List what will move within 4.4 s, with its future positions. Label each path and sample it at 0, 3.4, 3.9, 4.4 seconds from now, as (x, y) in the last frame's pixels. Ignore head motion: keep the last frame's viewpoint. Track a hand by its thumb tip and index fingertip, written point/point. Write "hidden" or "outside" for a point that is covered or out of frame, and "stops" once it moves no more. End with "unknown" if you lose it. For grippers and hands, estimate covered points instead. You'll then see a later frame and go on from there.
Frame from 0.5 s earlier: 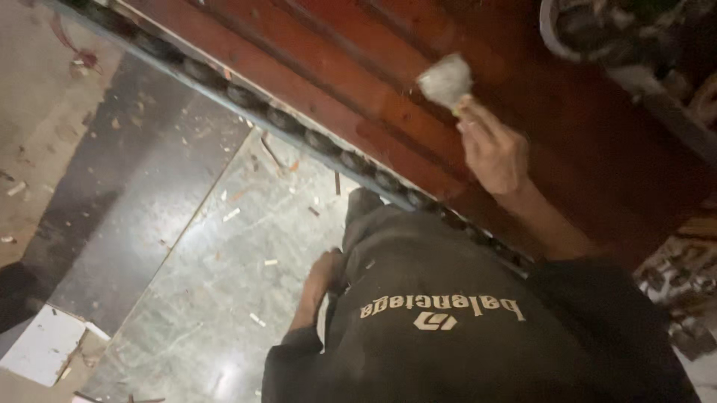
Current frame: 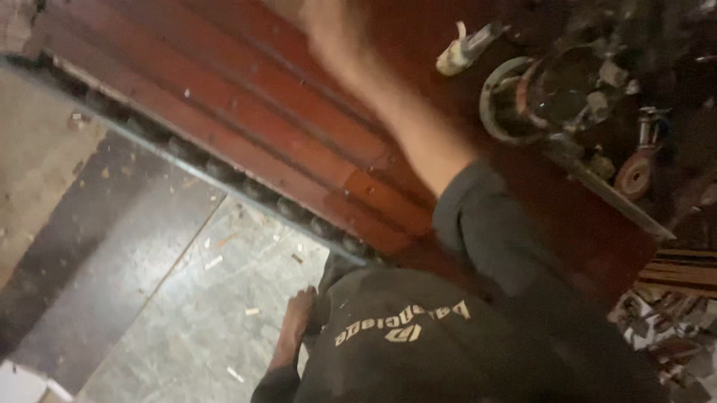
left hand: (321, 303)/(315, 295) (372, 196)/(354, 185) (376, 195)/(363, 185) (442, 110)/(429, 93)

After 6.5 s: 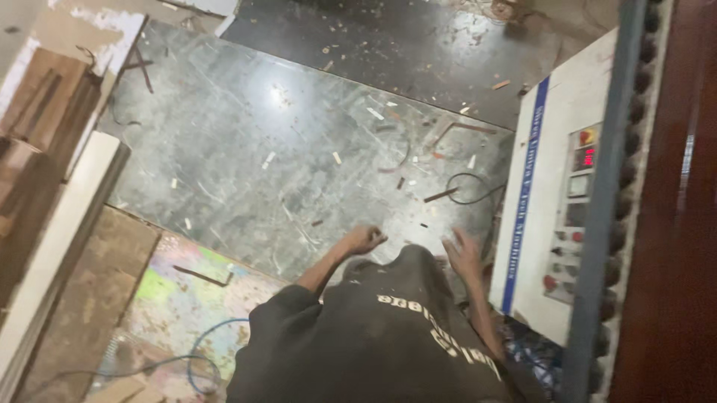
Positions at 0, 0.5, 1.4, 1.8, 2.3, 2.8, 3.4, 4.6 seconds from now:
left hand: (395, 235)/(387, 234) (364, 284)/(361, 285) (397, 282)/(392, 272) (460, 262)/(460, 254) (695, 211)/(673, 203) outside outside (562, 395)/(581, 393)
right hand: (438, 233)/(450, 219) (415, 358)/(420, 358) (493, 329)/(490, 321) (586, 334)/(582, 336) (634, 315)/(615, 336) (600, 336)/(587, 349) (584, 317)/(573, 333) outside

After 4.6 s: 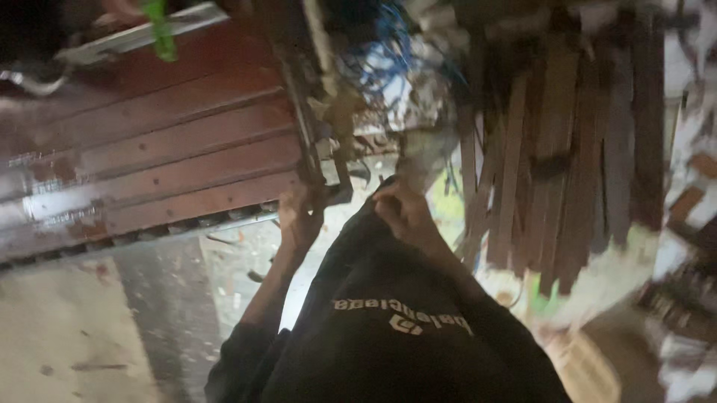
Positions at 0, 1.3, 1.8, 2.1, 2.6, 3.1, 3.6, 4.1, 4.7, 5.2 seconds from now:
left hand: (321, 191)/(311, 177) (250, 108)/(250, 113) outside outside outside outside outside outside outside outside
right hand: (380, 204)/(379, 196) outside unknown

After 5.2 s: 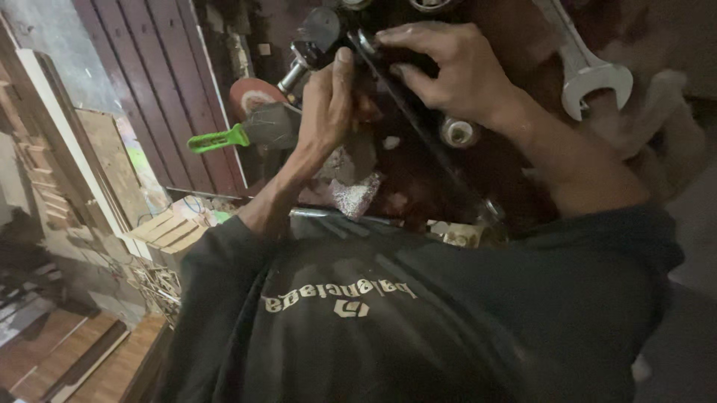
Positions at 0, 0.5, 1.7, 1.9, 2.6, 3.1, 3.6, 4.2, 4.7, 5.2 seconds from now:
left hand: (339, 52)/(366, 86) (367, 82)/(346, 51) (359, 67)/(356, 58) (350, 69)/(359, 65) (364, 78)/(346, 52) (368, 79)/(352, 53) (369, 77)/(354, 53) (369, 74)/(354, 43) (373, 71)/(364, 74) (382, 71)/(365, 62)
right hand: (403, 67)/(386, 41) (396, 68)/(388, 36) (397, 67)/(389, 37) (397, 67)/(386, 36) (401, 67)/(393, 49) (401, 66)/(396, 54) (406, 66)/(397, 51) (404, 68)/(398, 55) (406, 65)/(406, 53) (412, 60)/(413, 49)

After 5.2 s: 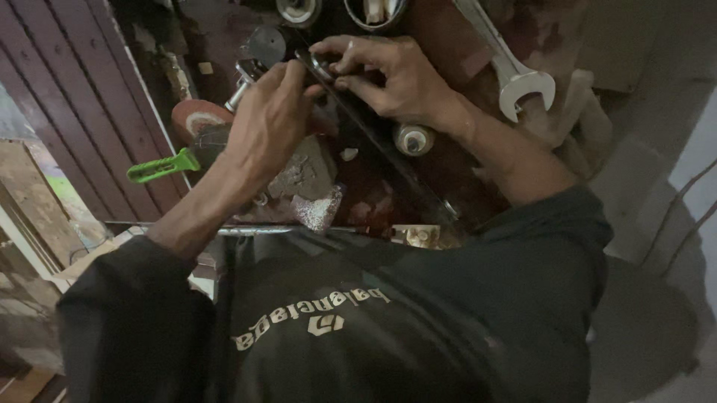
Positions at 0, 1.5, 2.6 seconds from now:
left hand: (317, 92)/(299, 83) (346, 60)/(329, 50) (159, 313)/(184, 299)
right hand: (344, 81)/(344, 72) (359, 59)/(350, 46) (112, 209)/(94, 197)

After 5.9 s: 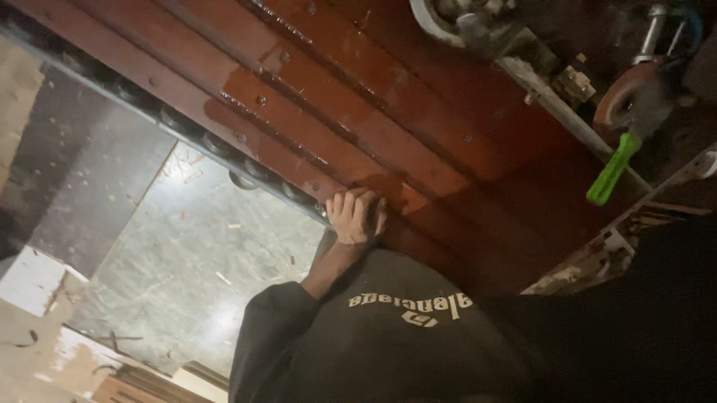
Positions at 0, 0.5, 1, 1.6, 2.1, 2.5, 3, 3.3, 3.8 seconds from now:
curved brown edge-banding strip: hidden hidden hidden (372, 208) (469, 336) hidden hidden hidden hidden
left hand: (381, 197)/(374, 191) (344, 50)/(325, 34) unknown

